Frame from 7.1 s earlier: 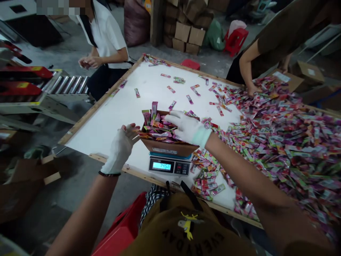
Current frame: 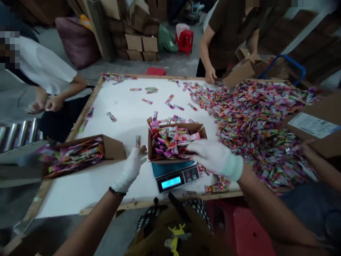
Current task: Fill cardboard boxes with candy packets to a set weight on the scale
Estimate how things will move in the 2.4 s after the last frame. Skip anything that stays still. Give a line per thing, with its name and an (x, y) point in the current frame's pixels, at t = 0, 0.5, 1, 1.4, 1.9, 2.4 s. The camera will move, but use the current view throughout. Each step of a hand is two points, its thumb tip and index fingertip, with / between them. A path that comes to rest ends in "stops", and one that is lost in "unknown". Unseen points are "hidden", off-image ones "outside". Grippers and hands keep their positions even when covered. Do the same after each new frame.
handful of candy packets: hidden hidden (180, 135) (224, 126) (257, 147) hidden
right hand: (191, 156)/(186, 151) (184, 138)/(178, 126) (187, 141)/(178, 132) (226, 136)/(221, 121) (249, 148)/(248, 141) (223, 144)/(217, 128)

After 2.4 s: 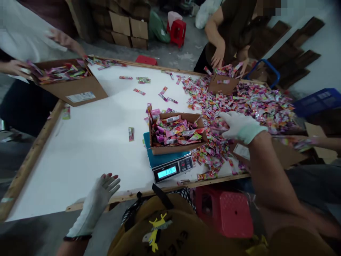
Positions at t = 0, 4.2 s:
right hand: (219, 133)/(214, 118) (207, 134)/(201, 126)

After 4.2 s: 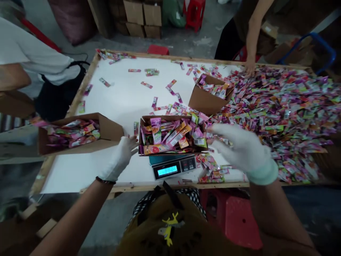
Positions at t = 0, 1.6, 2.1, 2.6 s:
right hand: (206, 140)/(201, 129) (221, 152)/(217, 144) unknown

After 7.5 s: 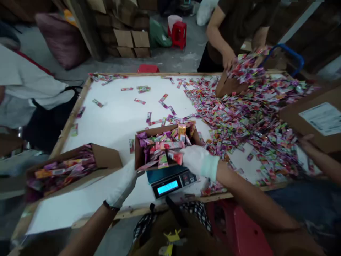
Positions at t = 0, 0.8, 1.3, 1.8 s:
right hand: (184, 163)/(180, 162) (187, 143)/(173, 135) (207, 166)/(209, 162) unknown

